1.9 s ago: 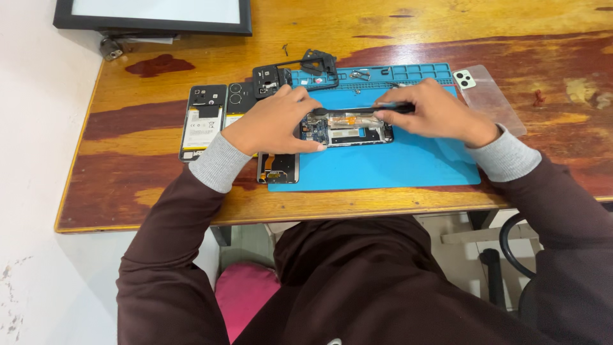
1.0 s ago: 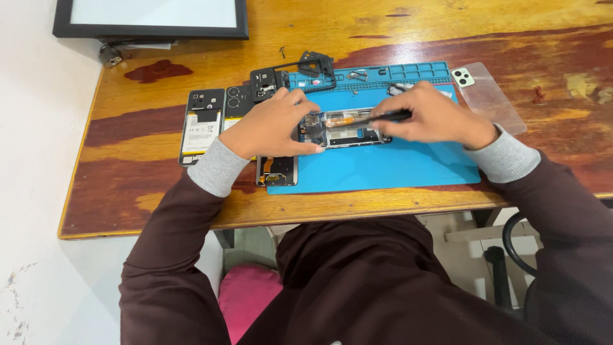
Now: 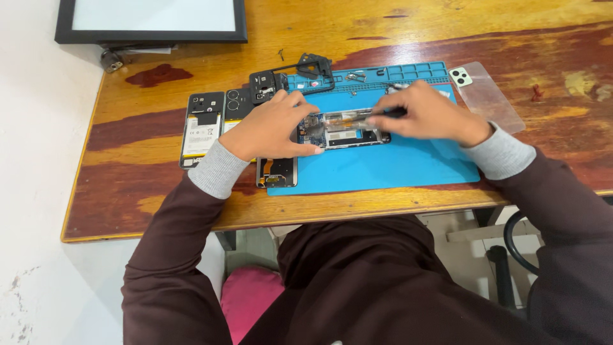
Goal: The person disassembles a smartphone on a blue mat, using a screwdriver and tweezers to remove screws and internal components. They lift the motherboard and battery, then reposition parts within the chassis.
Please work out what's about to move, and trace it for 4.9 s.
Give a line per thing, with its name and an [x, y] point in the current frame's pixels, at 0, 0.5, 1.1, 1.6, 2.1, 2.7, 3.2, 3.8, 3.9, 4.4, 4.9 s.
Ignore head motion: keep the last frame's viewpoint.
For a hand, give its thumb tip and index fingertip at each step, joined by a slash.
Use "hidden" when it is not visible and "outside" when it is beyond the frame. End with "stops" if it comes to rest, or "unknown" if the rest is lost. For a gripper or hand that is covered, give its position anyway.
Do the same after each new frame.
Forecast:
black-handled cleaning brush: [356, 121] [362, 109] [355, 131] [359, 128] [370, 115] [379, 135] [375, 127] [378, 125] [379, 125] [410, 115] [411, 96]
left hand: [318, 154]/[314, 112] [318, 154]/[315, 110] [318, 161]/[315, 112] [318, 161]/[314, 112] [322, 162]/[313, 138] [321, 163]/[317, 138] [319, 139]/[318, 137] [318, 138]/[316, 138] [319, 139]/[316, 137] [316, 162]/[316, 139] [320, 158]/[316, 138]
right hand: [372, 126]/[371, 121] [373, 114]/[376, 108] [372, 136]/[372, 130] [374, 133]/[371, 127] [382, 120]/[384, 113] [382, 120]/[406, 122] [378, 116]/[402, 116] [379, 113]/[404, 110] [379, 110]/[403, 110] [422, 82]/[442, 82] [420, 70]/[433, 68]

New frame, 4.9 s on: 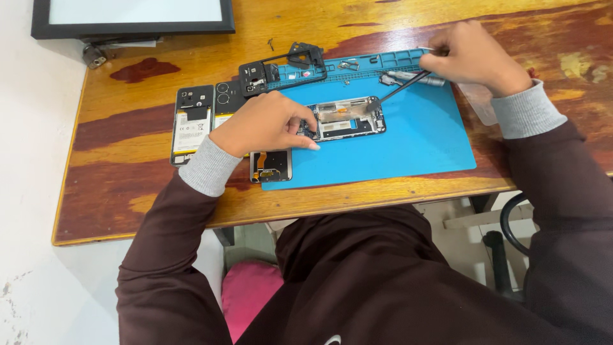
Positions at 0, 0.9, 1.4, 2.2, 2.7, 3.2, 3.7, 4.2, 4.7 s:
black-handled cleaning brush: [406, 84] [381, 80] [366, 86] [380, 77] stops
metal tweezers: hidden hidden hidden [373, 121] [372, 127] [373, 128] [369, 133] [362, 133] [361, 133]
left hand: [315, 150]/[311, 130] [317, 147]/[310, 132] [316, 148]/[310, 115] [314, 158]/[310, 121] [319, 155]/[319, 133] [324, 151]/[328, 134] stops
right hand: [415, 57]/[428, 54] [393, 66]/[401, 59] [373, 95]/[367, 83] [364, 133]/[353, 130] [375, 137]/[361, 132] [392, 135]/[370, 128] [380, 137]/[377, 133] [370, 135]/[359, 131] [367, 136]/[356, 132]

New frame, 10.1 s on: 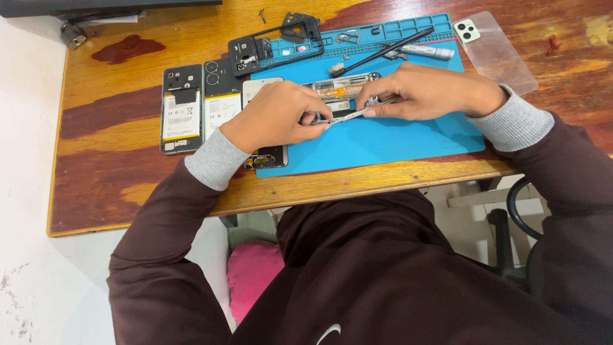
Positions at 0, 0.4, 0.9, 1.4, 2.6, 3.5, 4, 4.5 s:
metal tweezers: [362, 111] [362, 112] [362, 112] [361, 112] [365, 108] [383, 101] [415, 143] hidden
left hand: [322, 127]/[329, 119] [322, 127]/[328, 121] [322, 126]/[329, 120] [321, 125]/[328, 121] [322, 124]/[327, 119] [329, 124]/[327, 119] [339, 138]/[328, 116] [339, 134]/[328, 118]
right hand: [368, 116]/[356, 110] [369, 116]/[355, 109] [369, 117]/[355, 110] [368, 116]/[356, 110] [376, 115]/[359, 107] [390, 115]/[373, 107] [367, 145]/[367, 149] [477, 304]/[494, 285]

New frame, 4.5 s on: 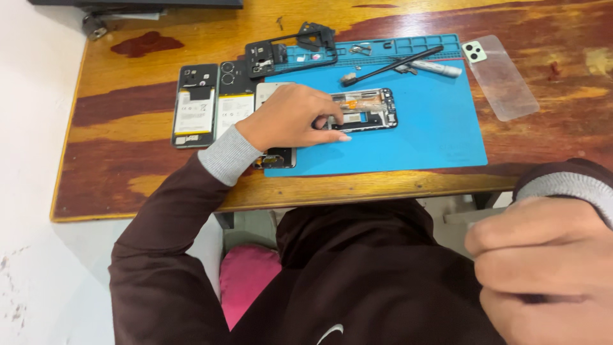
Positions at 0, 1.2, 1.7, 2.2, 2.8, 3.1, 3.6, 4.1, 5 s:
right hand: [477, 309]/[495, 291] [487, 297]/[509, 296] [487, 287]/[511, 289] [493, 294]/[513, 291] [492, 314]/[515, 301] [497, 314]/[518, 303] [497, 305]/[525, 306] [475, 299]/[541, 309] [428, 286]/[443, 267]

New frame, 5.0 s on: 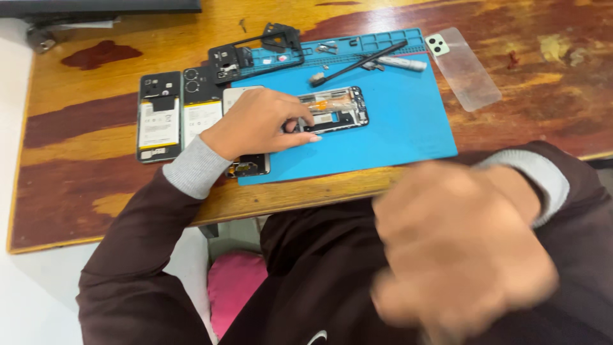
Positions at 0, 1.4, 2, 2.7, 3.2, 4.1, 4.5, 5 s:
open smartphone chassis: [324, 111] [317, 115] [317, 113] [324, 77] [302, 100] [239, 86] [270, 95] [280, 97]
metal tweezers: hidden [336, 87] hidden hidden [343, 53] [341, 130] [339, 129] [353, 106]
small phone circuit board: hidden hidden hidden hidden [347, 136] hidden hidden [329, 108]
left hand: [315, 140]/[306, 125] [284, 70]/[284, 67] [289, 79]/[286, 79] [274, 78]/[295, 71] [296, 68]/[297, 78] [187, 17]/[252, 35] [224, 28]/[275, 29] [286, 64]/[277, 41]
right hand: [408, 285]/[421, 264] [339, 97]/[346, 104] [340, 141]/[341, 84] [359, 74]/[340, 103] [350, 61]/[336, 66] [347, 144]/[345, 133] [344, 134]/[347, 126] [347, 115]/[327, 98]

